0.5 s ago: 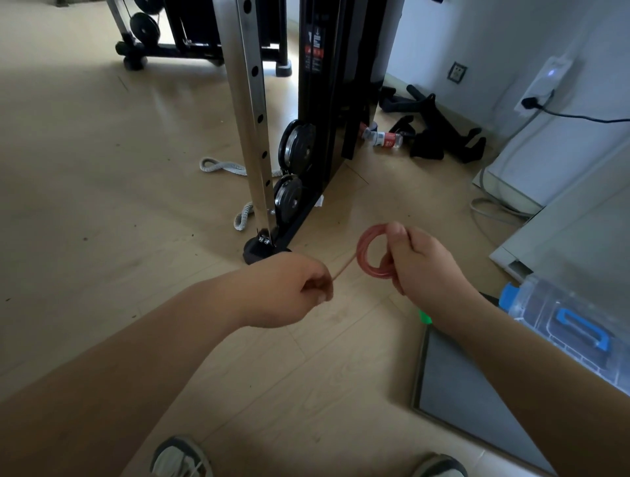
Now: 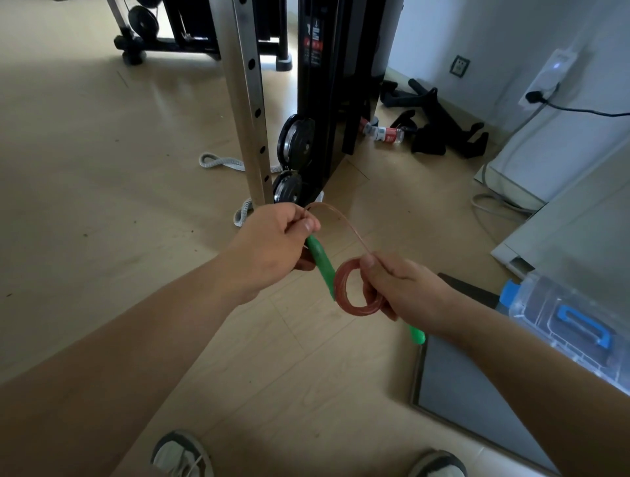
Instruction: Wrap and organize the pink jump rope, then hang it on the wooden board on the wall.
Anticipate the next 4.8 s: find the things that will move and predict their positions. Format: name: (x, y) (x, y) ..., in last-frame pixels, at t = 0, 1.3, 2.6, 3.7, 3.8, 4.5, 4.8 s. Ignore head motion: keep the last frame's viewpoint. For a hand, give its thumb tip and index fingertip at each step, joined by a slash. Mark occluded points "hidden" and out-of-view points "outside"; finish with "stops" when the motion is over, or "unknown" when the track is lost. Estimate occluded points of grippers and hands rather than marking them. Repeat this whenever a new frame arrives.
pink jump rope with green handles: (356, 286) (365, 268) (340, 251) (354, 270) (354, 269) (375, 259) (358, 250)
left hand: (304, 223)/(317, 233) (364, 277)/(372, 254) (332, 251)/(339, 251) (345, 275)/(346, 268) (350, 274)/(347, 265) (368, 266)/(374, 252) (346, 252)/(351, 244)
right hand: (361, 254)/(366, 292) (366, 238)/(361, 259) (367, 283)/(362, 281) (388, 250)/(391, 233) (390, 252)/(392, 233) (379, 264)/(390, 242) (385, 278)/(371, 255)

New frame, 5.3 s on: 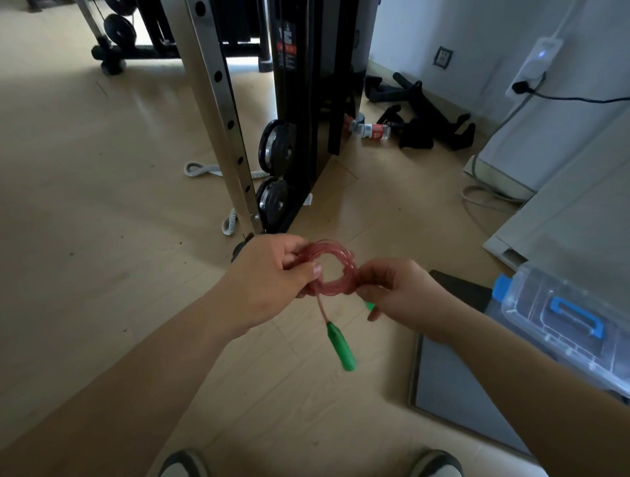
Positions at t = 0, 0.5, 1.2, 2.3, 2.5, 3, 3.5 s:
pink jump rope with green handles: (330, 269) (405, 190) hidden outside outside outside outside
left hand: (317, 267)/(325, 256) (389, 187)/(407, 173) unknown
right hand: (364, 290)/(347, 285) (420, 171)/(405, 189) unknown

